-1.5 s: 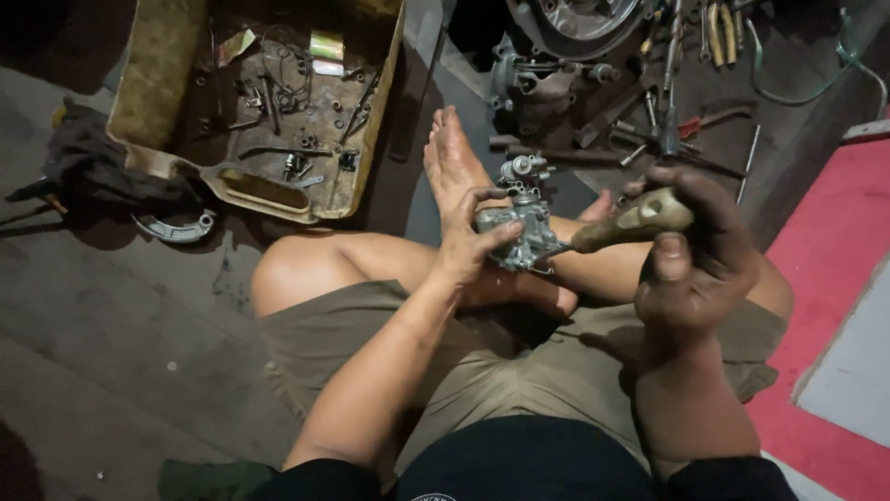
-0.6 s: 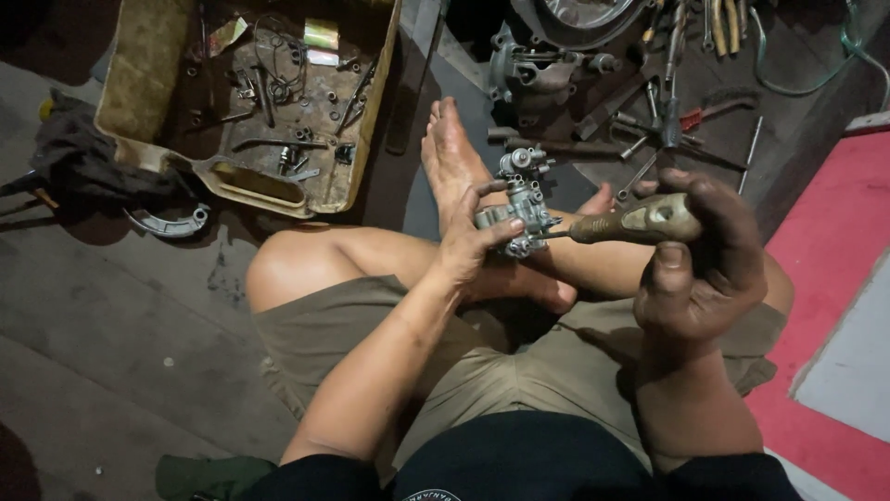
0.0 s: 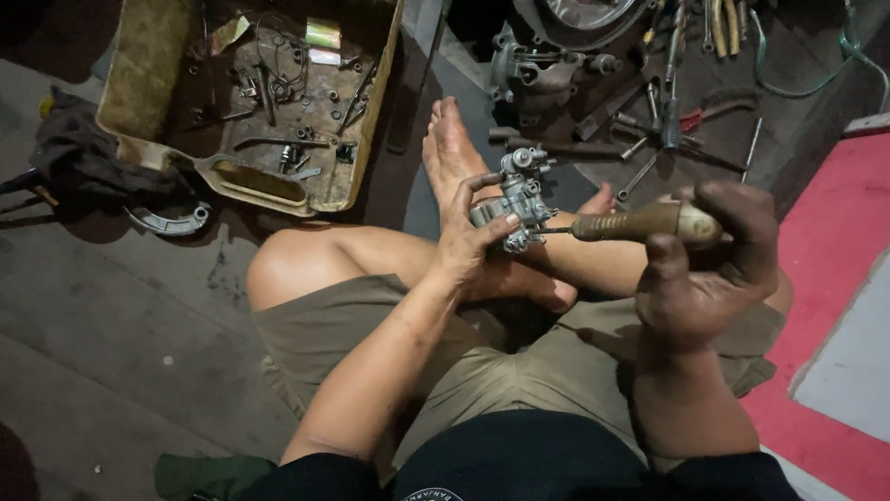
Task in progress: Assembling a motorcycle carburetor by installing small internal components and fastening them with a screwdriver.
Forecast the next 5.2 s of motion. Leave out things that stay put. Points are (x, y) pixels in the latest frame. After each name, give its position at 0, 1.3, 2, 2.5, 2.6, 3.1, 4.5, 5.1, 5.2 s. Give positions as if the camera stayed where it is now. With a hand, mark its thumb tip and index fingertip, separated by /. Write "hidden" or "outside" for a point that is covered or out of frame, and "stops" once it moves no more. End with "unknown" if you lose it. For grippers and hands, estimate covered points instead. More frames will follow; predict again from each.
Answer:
right hand: (668, 235)/(714, 185) (681, 242)/(709, 194) (686, 240)/(735, 189) (670, 269)/(687, 208) (646, 266)/(677, 213) (662, 268)/(691, 218) (649, 264)/(672, 217) (663, 257)/(685, 206) (656, 246)/(686, 207)

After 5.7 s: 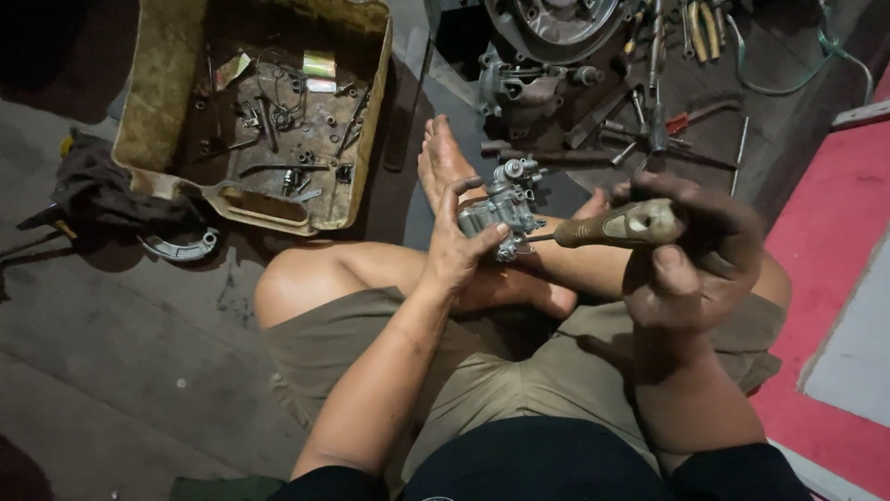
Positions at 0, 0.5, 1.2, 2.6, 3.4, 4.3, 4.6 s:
silver carburetor body: (498, 221) (498, 221) (489, 222) (500, 233) (503, 239) (497, 235) (461, 202)
wooden-handled screwdriver: (609, 228) (753, 186) (568, 195) stops
left hand: (501, 234)/(479, 184) (495, 228)/(478, 181) (495, 224)/(477, 181) (509, 239)/(496, 192) (513, 247)/(501, 201) (510, 242)/(495, 194) (471, 199)/(451, 157)
right hand: (663, 252)/(685, 199) (747, 200)/(805, 151) (530, 231)/(535, 212) (523, 263)/(515, 250) (527, 264)/(514, 252) (587, 198)/(592, 189) (557, 189)/(559, 181)

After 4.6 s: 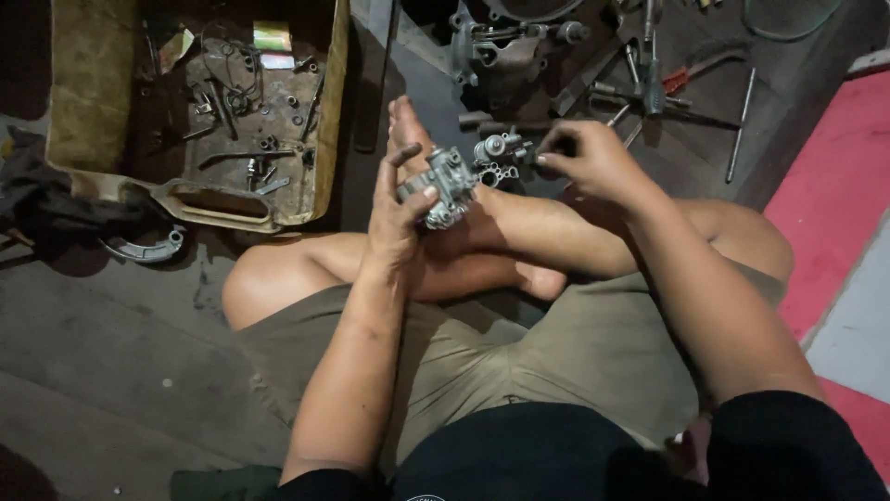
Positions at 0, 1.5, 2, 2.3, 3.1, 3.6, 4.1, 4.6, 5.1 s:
silver carburetor body: (437, 188) (455, 209) (390, 188) (370, 288) (440, 226) (481, 247) (483, 250) (474, 255) (472, 254)
small silver screw: hidden hidden hidden hidden hidden hidden (520, 244) (466, 204) (426, 173)
left hand: (446, 185)/(423, 138) (476, 211)/(438, 171) (373, 192)/(340, 163) (353, 320)/(329, 258) (458, 235)/(406, 193) (506, 264)/(470, 207) (500, 266)/(472, 209) (473, 269)/(464, 216) (477, 262)/(465, 214)
right hand: (543, 162)/(544, 152) (467, 250)/(470, 220) (457, 209)/(479, 194) (455, 237)/(480, 223) (496, 281)/(498, 259) (484, 278)/(487, 270) (523, 239)/(529, 226) (438, 170)/(439, 172) (481, 284)/(479, 228)

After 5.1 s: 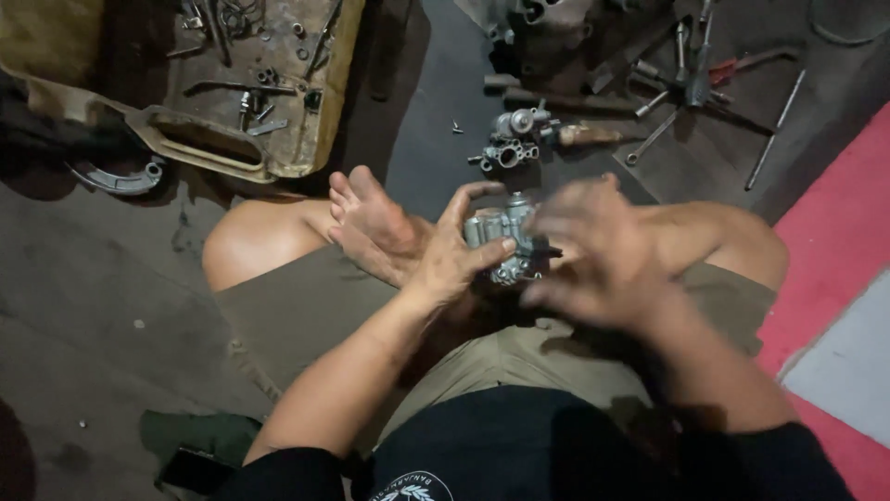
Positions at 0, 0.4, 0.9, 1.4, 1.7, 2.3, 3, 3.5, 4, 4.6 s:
silver carburetor body: (505, 237) (514, 249) (517, 243) (512, 233) (507, 233) (509, 235) (510, 237) (500, 237) (483, 220) (496, 230)
small metal carburetor top cap: hidden hidden hidden (534, 278) (526, 284) (558, 302) (558, 300) (583, 291) (556, 196) hidden
left hand: (512, 249)/(500, 188) (529, 256)/(520, 204) (521, 244)/(517, 203) (533, 249)/(514, 195) (535, 247)/(514, 194) (532, 242)/(512, 194) (529, 247)/(515, 196) (499, 231)/(498, 185) (477, 221)/(476, 172) (494, 245)/(487, 179)
right hand: (517, 279)/(527, 219) (507, 294)/(514, 277) (519, 292)/(520, 282) (526, 283)/(529, 264) (528, 288)/(524, 268) (557, 302)/(565, 280) (551, 298)/(559, 275) (573, 298)/(589, 265) (554, 201)/(554, 175) (529, 254)/(529, 210)

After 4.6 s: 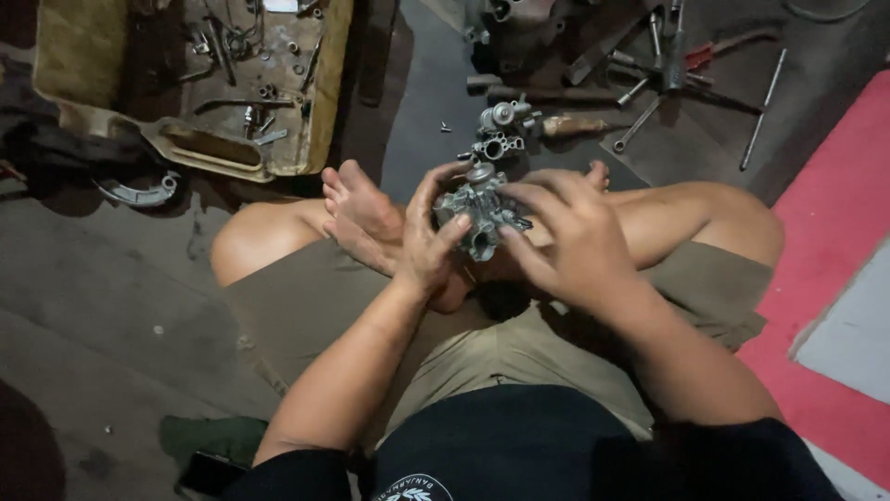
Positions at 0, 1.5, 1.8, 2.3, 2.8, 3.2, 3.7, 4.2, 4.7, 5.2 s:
silver carburetor body: (478, 212) (484, 207) (463, 211) (441, 205) (436, 189) (419, 79) (422, 106) (409, 133) (385, 135) (385, 135)
gray throttle slide: hidden (479, 236) (473, 242) (527, 234) (516, 234) (629, 188) (623, 180) (614, 183) (584, 202) (516, 219)
left hand: (475, 224)/(469, 166) (486, 229)/(466, 174) (466, 221)/(428, 171) (416, 222)/(407, 153) (416, 201)/(403, 134) (416, 101)/(397, 32) (395, 135)/(425, 67) (414, 162)/(392, 107) (574, 223)/(584, 166) (518, 230)/(513, 203)
right hand: (511, 231)/(506, 189) (505, 225)/(479, 229) (487, 243)/(485, 242) (543, 230)/(525, 226) (535, 233)/(522, 233) (641, 208)/(651, 194) (639, 192)/(648, 170) (632, 191)/(635, 173) (596, 214)/(597, 190) (554, 230)/(549, 200)

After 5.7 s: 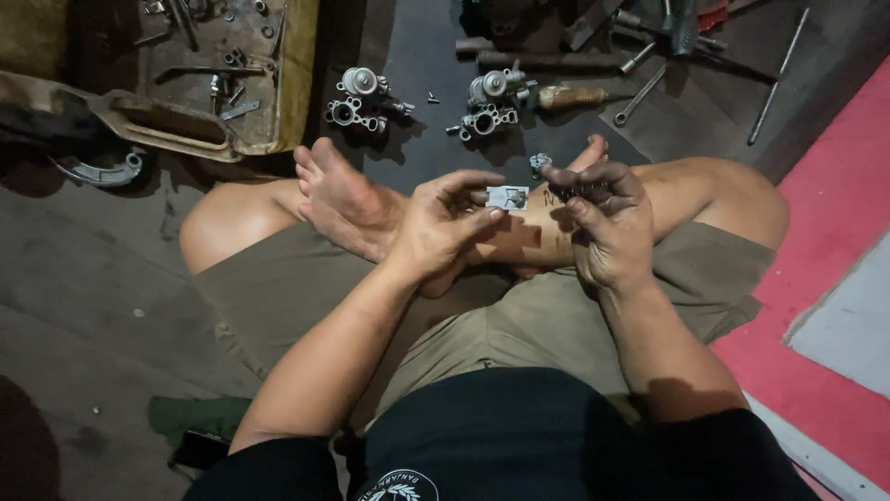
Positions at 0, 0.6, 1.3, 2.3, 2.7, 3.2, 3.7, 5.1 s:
small metal carburetor top cap: (540, 163) (540, 163) (540, 163) (540, 163) (540, 163) (547, 162) (567, 170) (529, 214)
gray throttle slide: (508, 198) (502, 198) (501, 201) (476, 184) (456, 167) (452, 165) (456, 165) (464, 181)
thin coil spring: (555, 199) (569, 216) (541, 217) (517, 209) (499, 192) (498, 186) (498, 188) (504, 203)
left hand: (505, 214)/(501, 180) (499, 212)/(498, 179) (504, 215)/(502, 186) (484, 195)/(480, 159) (465, 181)/(461, 139) (459, 175)/(449, 131) (461, 172)/(454, 133) (470, 190)/(463, 150)
right hand: (571, 198)/(583, 177) (539, 212)/(552, 189) (528, 215)/(530, 200) (535, 224)/(552, 178) (590, 166)/(597, 134) (544, 163)/(552, 143) (554, 185)/(557, 160) (522, 234)/(551, 204)

